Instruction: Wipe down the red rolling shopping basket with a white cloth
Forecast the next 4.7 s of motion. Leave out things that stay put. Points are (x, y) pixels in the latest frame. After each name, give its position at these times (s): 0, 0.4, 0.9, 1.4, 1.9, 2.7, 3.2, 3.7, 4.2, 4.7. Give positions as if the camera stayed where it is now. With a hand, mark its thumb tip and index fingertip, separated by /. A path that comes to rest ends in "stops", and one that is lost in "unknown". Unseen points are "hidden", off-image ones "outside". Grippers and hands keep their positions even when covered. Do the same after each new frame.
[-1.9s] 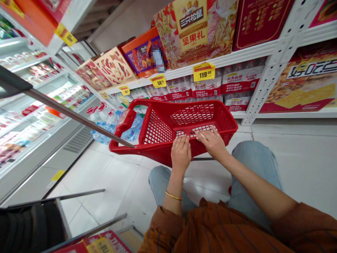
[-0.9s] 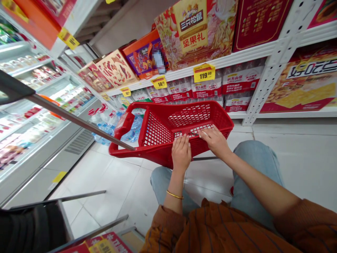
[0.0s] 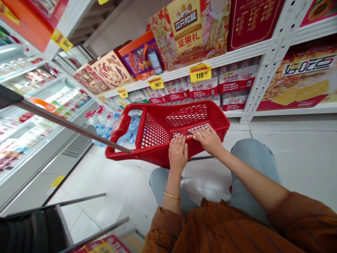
left hand: (185, 145)/(186, 137) (185, 145)/(185, 137) (189, 143)/(190, 134) (191, 144)/(192, 135) (192, 144)/(192, 136) (190, 144)/(192, 137) (189, 145)/(190, 137) (189, 145)/(190, 137) (186, 146)/(187, 138) (200, 146)/(199, 136)
right hand: (196, 138)/(192, 133) (200, 137)/(198, 131) (193, 139)/(190, 134) (201, 139)/(198, 134) (196, 137)/(193, 132) (206, 138)/(202, 133) (195, 140)/(191, 136) (206, 138)/(202, 134) (205, 139)/(201, 135) (200, 144)/(196, 140)

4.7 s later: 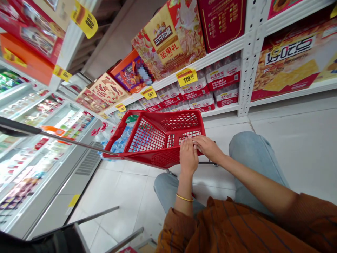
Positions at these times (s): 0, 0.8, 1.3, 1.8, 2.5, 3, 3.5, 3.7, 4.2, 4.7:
red rolling shopping basket: (159, 137) (159, 137) (159, 136) (159, 136) (160, 135) (161, 131) (162, 127) stops
white cloth: (194, 143) (195, 138) (196, 138) (197, 133) (196, 139) (194, 135) (191, 138) (191, 138) (192, 130) (192, 131)
left hand: (194, 147)/(192, 137) (194, 148)/(194, 139) (195, 148)/(195, 140) (194, 149)/(195, 141) (189, 154)/(190, 147) (189, 153)/(191, 145) (189, 155)/(192, 145) (188, 154)/(192, 145) (187, 151)/(190, 142) (192, 149)/(191, 138)
right hand: (194, 145)/(190, 142) (196, 138)/(193, 139) (195, 140)/(192, 139) (195, 132)/(193, 134) (193, 140)/(190, 141) (192, 143)/(189, 137) (193, 147)/(186, 144) (194, 146)/(187, 143) (193, 133)/(188, 131) (193, 138)/(187, 133)

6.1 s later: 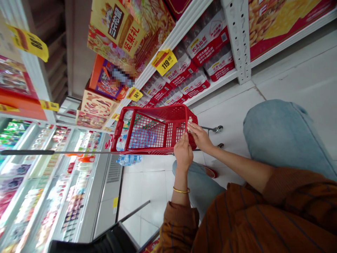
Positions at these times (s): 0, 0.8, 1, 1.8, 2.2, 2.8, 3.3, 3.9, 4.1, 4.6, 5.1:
red rolling shopping basket: (154, 130) (162, 128) (163, 127) (167, 125) (167, 123) (166, 123) (170, 120) (170, 121) stops
white cloth: (190, 124) (193, 133) (193, 134) (199, 139) (200, 139) (194, 139) (198, 135) (197, 134) (196, 138) (203, 130) (196, 130)
left hand: (188, 144)/(188, 132) (187, 148)/(190, 134) (186, 148)/(189, 134) (189, 145)/(191, 129) (188, 146)/(194, 135) (187, 142)/(193, 137) (189, 141)/(197, 131) (189, 143)/(199, 131) (190, 144)/(199, 131) (191, 138)/(195, 132) (189, 138)/(195, 134)
right hand: (191, 130)/(186, 123) (195, 145)/(191, 136) (196, 145)/(192, 137) (196, 143)/(201, 132) (197, 140)/(200, 133) (194, 145)/(196, 131) (198, 138)/(198, 127) (196, 139)/(196, 125) (194, 140)/(192, 128) (202, 133)/(202, 124) (196, 136)/(195, 124)

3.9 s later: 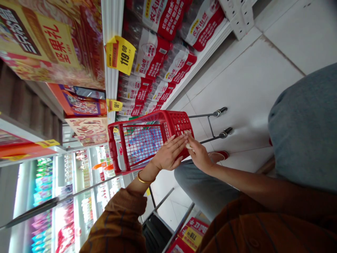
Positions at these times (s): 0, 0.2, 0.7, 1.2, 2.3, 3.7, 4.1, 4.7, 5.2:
red rolling shopping basket: (151, 141) (151, 142) (152, 143) (152, 143) (152, 147) (153, 150) stops
white cloth: (189, 143) (188, 150) (197, 131) (187, 137) (184, 133) (183, 140) (174, 124) (182, 138) (187, 126)
left hand: (182, 157)/(189, 142) (183, 160)/(189, 143) (181, 153)/(185, 143) (179, 154)/(185, 145) stops
right hand: (190, 147)/(184, 132) (188, 151)/(180, 140) (196, 135)/(195, 123) (189, 143)/(184, 130) (186, 139)/(178, 129) (186, 143)/(178, 137) (174, 128)/(168, 120) (186, 141)/(178, 134) (187, 129)/(183, 122)

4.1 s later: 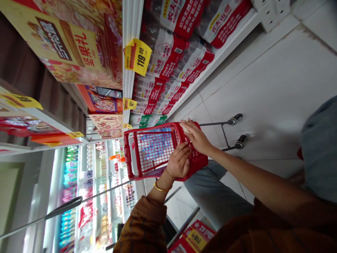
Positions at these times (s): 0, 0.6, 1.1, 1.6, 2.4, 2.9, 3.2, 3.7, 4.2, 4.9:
red rolling shopping basket: (164, 151) (163, 152) (164, 152) (160, 153) (155, 158) (153, 160) (149, 164) (150, 164) (151, 163) (153, 160)
white cloth: (186, 127) (194, 143) (199, 130) (188, 129) (192, 157) (193, 170) (183, 167) (185, 156) (189, 147) (195, 161)
left hand: (188, 162)/(194, 152) (187, 162)/(194, 152) (188, 162)/(195, 153) (189, 160)/(193, 149) (185, 153)/(184, 141) (183, 167)/(185, 161) (185, 171)/(189, 164) (188, 171)/(194, 169) (191, 168)/(195, 165) (193, 178)/(196, 173)
right hand: (185, 132)/(180, 122) (197, 146)/(190, 138) (199, 132)/(195, 125) (189, 134)/(184, 123) (193, 165)/(185, 155) (197, 178)/(187, 170) (192, 176)/(180, 173) (191, 158)/(185, 161) (191, 150)/(186, 149) (198, 164)/(189, 160)

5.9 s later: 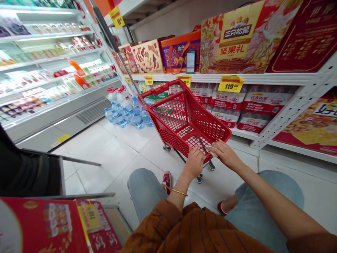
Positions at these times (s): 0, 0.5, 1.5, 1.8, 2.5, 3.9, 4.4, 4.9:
red rolling shopping basket: (185, 124) (186, 121) (188, 120) (188, 120) stops
white cloth: (213, 152) (207, 157) (204, 156) (201, 159) (207, 151) (200, 150) (207, 148) hidden
left hand: (204, 156)/(206, 157) (204, 157)/(206, 156) (195, 158)/(199, 154) (198, 164)/(198, 153) (196, 158)/(198, 150) (191, 157)/(195, 150) stops
right hand: (214, 153)/(207, 148) (207, 159)/(200, 151) (205, 157)/(199, 151) (203, 159)/(197, 151) (208, 154)/(202, 145) (199, 152)/(197, 147) (207, 149)/(204, 145) (195, 154)/(192, 149)

